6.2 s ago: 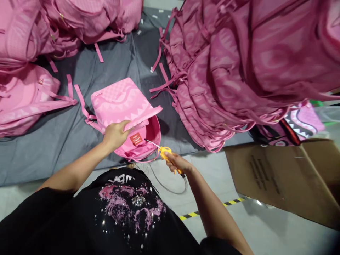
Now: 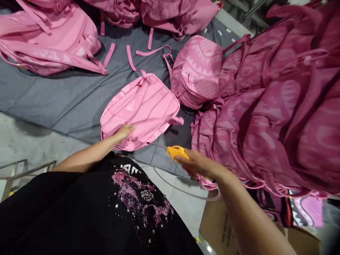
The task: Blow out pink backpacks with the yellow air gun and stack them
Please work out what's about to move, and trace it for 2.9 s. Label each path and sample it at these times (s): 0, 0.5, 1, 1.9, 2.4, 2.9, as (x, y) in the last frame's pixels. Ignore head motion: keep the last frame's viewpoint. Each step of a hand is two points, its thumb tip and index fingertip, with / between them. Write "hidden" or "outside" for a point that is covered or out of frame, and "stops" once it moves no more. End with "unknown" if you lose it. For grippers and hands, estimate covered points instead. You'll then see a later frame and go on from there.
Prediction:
yellow air gun: (178, 153) (180, 149) (140, 160) (138, 153) (139, 155) (137, 161)
left hand: (136, 128)/(137, 129) (144, 142)/(145, 130) (112, 109)/(115, 113) (111, 103)/(121, 112) (106, 102)/(121, 110) (107, 101)/(123, 111)
right hand: (178, 151)/(178, 153) (176, 151)/(182, 151) (137, 164)/(140, 166) (135, 155)/(139, 156) (135, 157)/(139, 158) (133, 163)/(136, 164)

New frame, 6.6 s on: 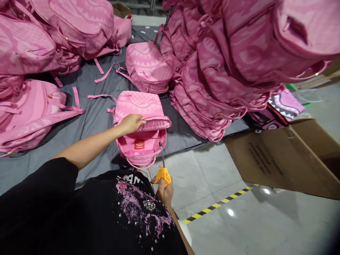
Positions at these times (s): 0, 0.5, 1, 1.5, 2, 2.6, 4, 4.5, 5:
pink shark-print backpack: (140, 126) (147, 125) (146, 118) (138, 116) (135, 117) (136, 115) (137, 107) (132, 113) (130, 113)
yellow air gun: (164, 176) (147, 156) (135, 141) (156, 140) (179, 138) (157, 142) hidden (138, 124) (149, 128)
left hand: (144, 119)/(141, 123) (158, 130)/(155, 131) (151, 109)/(146, 112) (142, 118)/(134, 123) (141, 116)/(136, 122) (143, 113)/(138, 120) (141, 135)/(140, 127) (141, 152)/(138, 147) (133, 154)/(135, 155)
right hand: (161, 175)/(160, 173) (155, 141)/(150, 143) (136, 145)/(137, 143) (165, 123)/(167, 124) (172, 137)/(175, 144) (157, 136)/(155, 144) unknown

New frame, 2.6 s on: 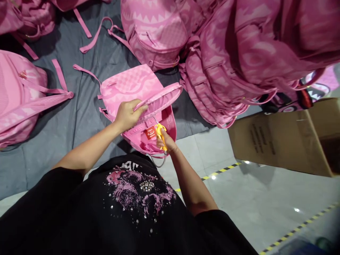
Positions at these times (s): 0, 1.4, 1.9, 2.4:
pink shark-print backpack: (138, 108) (140, 97) (131, 98) (129, 99)
yellow air gun: (161, 133) hidden (140, 113) (152, 118)
left hand: (149, 106)/(141, 112) (146, 136)/(144, 124) (144, 144)/(140, 138) (135, 147)/(136, 147)

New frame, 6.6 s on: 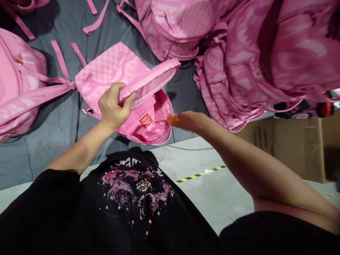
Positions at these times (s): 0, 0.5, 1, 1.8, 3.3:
pink shark-print backpack: (125, 92) (127, 93) (128, 94) (159, 107) (130, 109)
yellow air gun: (173, 120) (171, 109) (173, 107) (144, 115) (173, 119)
right hand: (170, 123)/(178, 124) (167, 115)/(180, 114) (168, 103)/(178, 107) (143, 119)/(145, 119) (164, 118)/(162, 116)

